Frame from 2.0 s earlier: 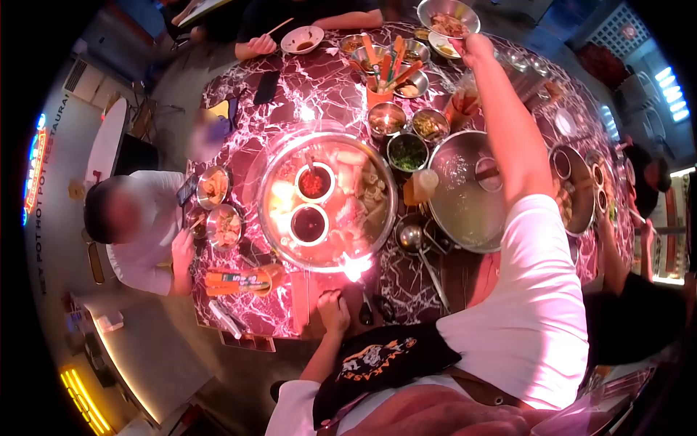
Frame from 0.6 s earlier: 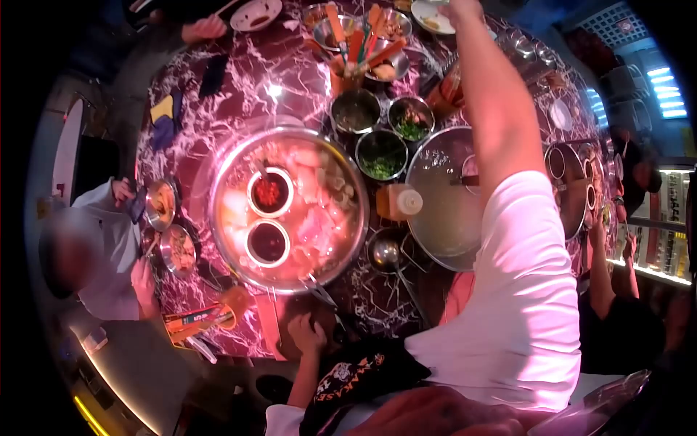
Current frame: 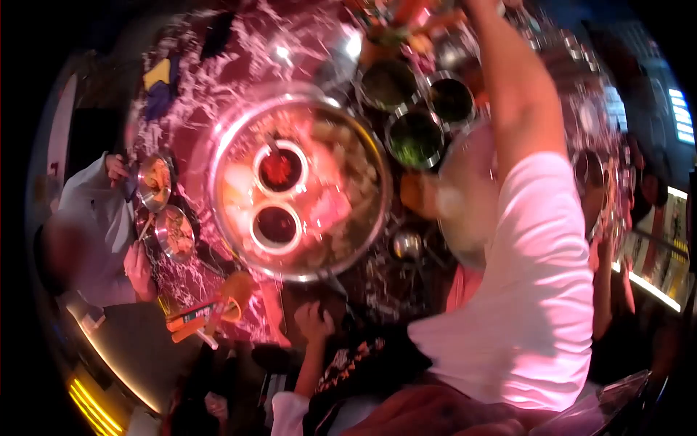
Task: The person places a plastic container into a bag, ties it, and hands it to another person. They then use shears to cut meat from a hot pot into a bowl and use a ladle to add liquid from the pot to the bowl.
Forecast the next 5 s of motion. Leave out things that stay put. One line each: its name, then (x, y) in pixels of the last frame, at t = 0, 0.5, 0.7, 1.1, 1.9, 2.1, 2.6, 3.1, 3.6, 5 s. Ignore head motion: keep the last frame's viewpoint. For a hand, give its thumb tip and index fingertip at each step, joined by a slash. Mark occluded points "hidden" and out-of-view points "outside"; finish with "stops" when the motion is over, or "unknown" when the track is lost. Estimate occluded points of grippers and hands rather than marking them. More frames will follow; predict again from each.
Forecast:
stainless steel bowl: hidden hidden (451, 314) (311, 311) stops
wooden stick with red label: hidden hidden hidden hidden hidden hidden hidden (250, 369) (287, 381) outside

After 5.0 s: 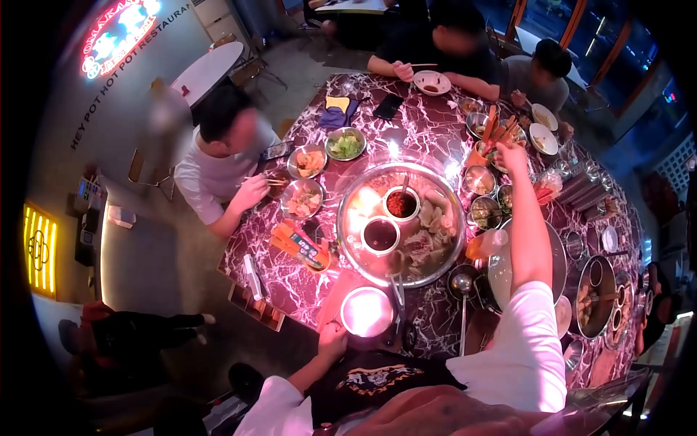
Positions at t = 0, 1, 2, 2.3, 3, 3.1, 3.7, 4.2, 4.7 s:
metal tongs: (399, 298) (399, 298) (399, 298) (399, 298) (404, 301) (405, 300) (429, 290) (419, 263) (407, 293)
left hand: (345, 333)/(346, 328) (336, 337)/(336, 334) (327, 347)/(336, 340) (326, 344)/(335, 338) (284, 326)/(286, 323) (281, 321)/(284, 321) (263, 302)/(267, 304) (267, 294)/(268, 297) (276, 290)/(281, 291)
right hand: (496, 143)/(497, 147) (371, 378)/(375, 375) (353, 391)/(356, 389) (353, 394)/(357, 395) (390, 334)/(410, 330) (391, 334)/(411, 331) (412, 300)/(426, 298) (406, 283)/(425, 274) (393, 333)/(404, 324)

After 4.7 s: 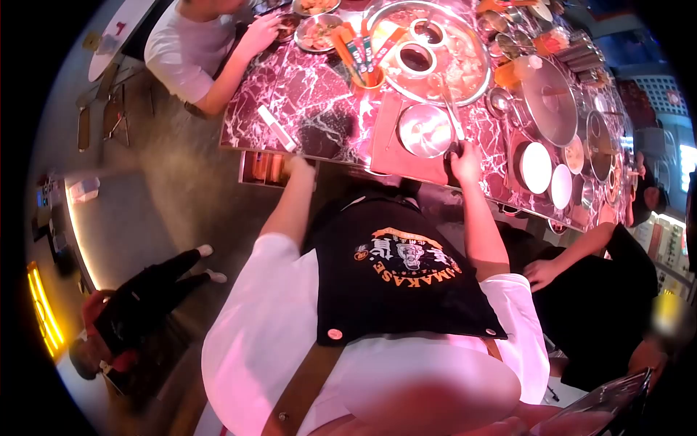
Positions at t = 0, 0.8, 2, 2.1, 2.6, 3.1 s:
left hand: (292, 152)/(297, 152) (382, 132)/(380, 139) (394, 172)/(398, 163) (393, 182)/(399, 171) (344, 260)/(343, 254) (350, 260)/(344, 260)
right hand: (454, 152)/(464, 141) (433, 179)/(437, 174) (413, 219)/(415, 208) (404, 245)/(405, 236) (402, 306)/(399, 304) (405, 304)/(404, 303)

